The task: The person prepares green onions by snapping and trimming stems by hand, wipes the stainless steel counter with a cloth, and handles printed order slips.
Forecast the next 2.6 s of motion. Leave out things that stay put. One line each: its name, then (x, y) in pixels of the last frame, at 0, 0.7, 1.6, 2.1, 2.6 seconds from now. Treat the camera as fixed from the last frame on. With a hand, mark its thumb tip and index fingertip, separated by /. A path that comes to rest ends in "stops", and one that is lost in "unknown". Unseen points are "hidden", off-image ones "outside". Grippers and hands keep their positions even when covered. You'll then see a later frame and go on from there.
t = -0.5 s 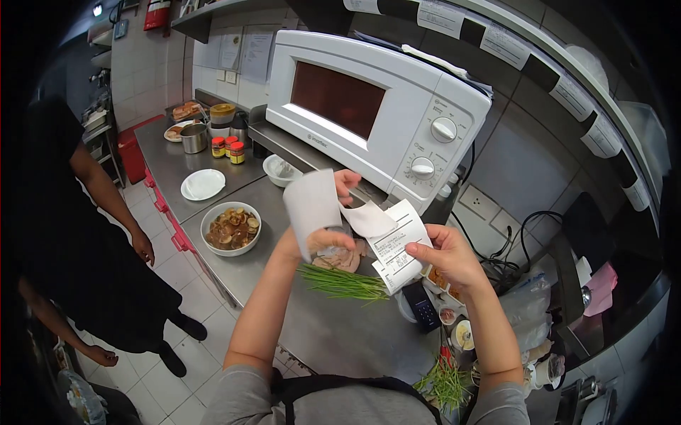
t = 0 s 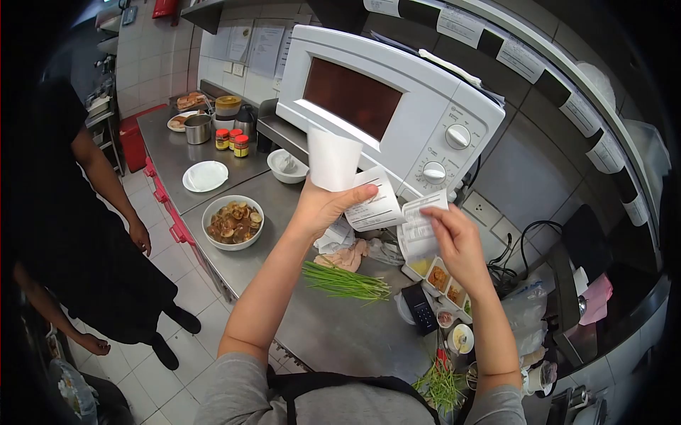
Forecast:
curled white order slip: (334, 161) (281, 175) (256, 198) (259, 178) (279, 200)
printed order slip bundle: (421, 226) (382, 188) (396, 36) (305, 190) (306, 213)
small printed order slip: (381, 6) (381, 6) (402, 2) (315, 164) (335, 175)
left hand: (373, 188)/(358, 168) (283, 163)/(293, 138) (255, 191)/(264, 183) (252, 173)/(272, 164) (280, 200)/(282, 176)
right hand: (429, 228)/(426, 210) (398, 187)/(393, 197) (406, 6)/(405, 17) (323, 173)/(327, 147) (331, 193)/(326, 173)

